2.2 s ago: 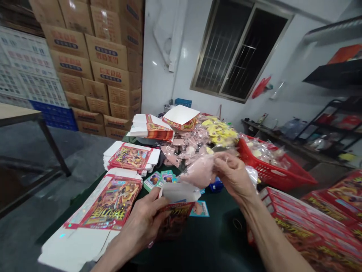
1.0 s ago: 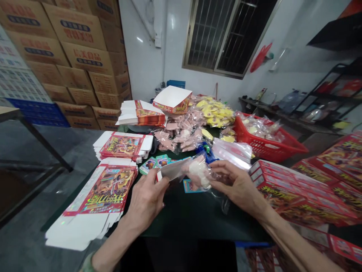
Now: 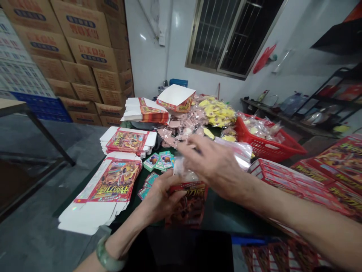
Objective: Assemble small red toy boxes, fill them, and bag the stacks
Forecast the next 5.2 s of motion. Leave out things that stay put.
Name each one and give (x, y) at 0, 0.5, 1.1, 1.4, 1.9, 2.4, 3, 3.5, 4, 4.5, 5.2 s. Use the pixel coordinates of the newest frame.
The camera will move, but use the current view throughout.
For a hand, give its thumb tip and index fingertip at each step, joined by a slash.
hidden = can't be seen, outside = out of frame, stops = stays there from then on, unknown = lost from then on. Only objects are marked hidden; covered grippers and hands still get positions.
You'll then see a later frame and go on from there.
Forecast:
red printed toy box: (188, 202) (182, 202) (180, 185) (177, 181) (177, 198) (85, 233) (185, 197) (199, 210) (196, 208) (195, 204) (195, 222)
bagged pink toy: (187, 171) (184, 174) (178, 182) hidden hidden hidden hidden hidden hidden hidden hidden
left hand: (182, 190)/(191, 186) (176, 191)/(184, 188) (175, 192)/(163, 168) (175, 186)/(170, 170) (171, 211)/(163, 188) (103, 233)/(58, 213) (178, 208)/(176, 191) (177, 216)/(175, 197) (176, 206)/(182, 209) (193, 216)/(189, 187) (188, 232)/(186, 198)
right hand: (188, 164)/(180, 156) (199, 187)/(187, 181) (181, 194)/(178, 188) (182, 193)/(180, 177) (197, 201)/(205, 182) (189, 194)/(187, 184) (201, 200)/(203, 187) (215, 213)/(216, 201) (214, 228)/(213, 207) (214, 198)/(209, 199) (208, 215)/(212, 221)

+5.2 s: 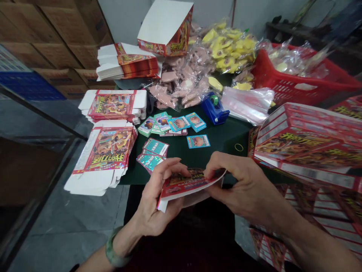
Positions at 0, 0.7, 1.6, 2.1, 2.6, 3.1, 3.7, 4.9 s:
red printed toy box: (189, 187) (194, 191) (199, 160) (197, 166) (193, 171) (194, 172) (189, 152) (186, 148)
left hand: (182, 197)/(177, 161) (175, 189)/(174, 164) (176, 150)/(174, 142) (176, 148)/(180, 147) (184, 150)/(190, 149) (181, 170)/(183, 170) (188, 155)/(184, 153) (185, 155)/(183, 152)
right hand: (207, 177)/(211, 185) (220, 218)/(226, 213) (219, 152)/(223, 138) (221, 162)/(218, 161) (216, 162)/(211, 159) (209, 180)/(209, 167) (242, 104)/(237, 109) (231, 108)/(230, 110)

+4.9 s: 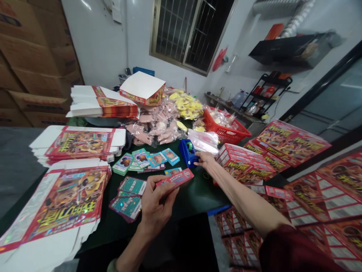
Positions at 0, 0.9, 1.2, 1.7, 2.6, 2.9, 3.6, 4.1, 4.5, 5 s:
red printed toy box: (175, 182) (175, 184) (176, 185) (176, 184) (179, 184) (177, 182) (222, 174) (245, 170) (245, 170) hidden
left hand: (174, 189)/(174, 186) (174, 187)/(169, 183) (175, 188)/(170, 185) (174, 189)/(179, 179) (173, 191)/(185, 184) (176, 188)/(183, 174) unknown
right hand: (197, 147)/(197, 148) (200, 172)/(197, 177) (181, 185)/(181, 199) (181, 186)/(182, 201) (183, 190)/(184, 203) (176, 188)/(173, 202) (267, 171)/(269, 163) (264, 168)/(264, 164) (259, 167)/(270, 159) (180, 172)/(175, 172)

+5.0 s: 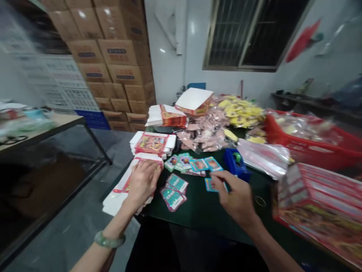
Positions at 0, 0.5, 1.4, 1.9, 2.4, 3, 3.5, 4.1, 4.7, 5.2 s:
red printed toy box: (136, 178) (134, 179) (209, 183) (215, 190) (217, 187) (211, 187) (215, 192) (214, 196) (211, 198) (206, 201)
left hand: (163, 173)/(164, 168) (145, 183)/(132, 168) (205, 186)/(200, 178) (211, 185)/(201, 165) (211, 187)/(192, 161) (206, 193)/(193, 170) (203, 195)/(191, 170) (195, 174)/(190, 162) (197, 186)/(195, 183) (197, 185)/(198, 188)
right hand: (215, 177)/(210, 176) (137, 160)/(142, 158) (230, 184)/(240, 177) (226, 182)/(234, 162) (227, 187)/(234, 168) (211, 229)/(208, 215) (228, 189)/(229, 180) (224, 182)/(226, 168) (226, 195)/(222, 189) (223, 192)/(220, 195)

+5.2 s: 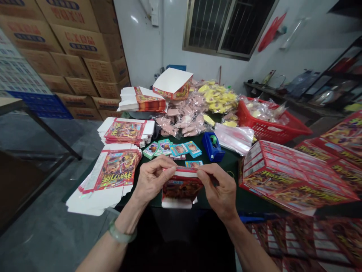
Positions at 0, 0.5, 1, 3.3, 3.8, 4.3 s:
red printed toy box: (182, 184) (184, 168) (181, 171) (185, 169) stops
left hand: (175, 170)/(176, 172) (179, 163)/(182, 162) (170, 168)/(175, 168) (185, 166)/(183, 161) stops
right hand: (200, 172)/(197, 175) (203, 164)/(200, 164) (196, 171)/(193, 170) unknown

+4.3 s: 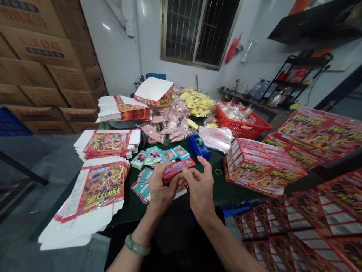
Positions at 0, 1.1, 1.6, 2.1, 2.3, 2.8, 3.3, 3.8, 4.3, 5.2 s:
red printed toy box: (178, 174) (173, 170) (172, 177) (171, 182) (171, 184) (175, 189) (183, 189) (189, 188) (183, 192) (191, 213)
bagged yellow and pink toy: hidden hidden hidden (187, 111) (197, 105) (195, 163) (192, 161) (196, 161) (195, 172) (182, 217)
left hand: (178, 173)/(173, 165) (158, 190)/(135, 168) unknown
right hand: (184, 168)/(197, 158) (178, 171)/(172, 148) (176, 134)/(174, 131) (191, 107)/(192, 115) (198, 111)/(198, 111) (193, 161)/(196, 159) (198, 168)/(196, 161) (211, 172)/(218, 149) (186, 217)/(186, 188) (229, 180)/(224, 175)

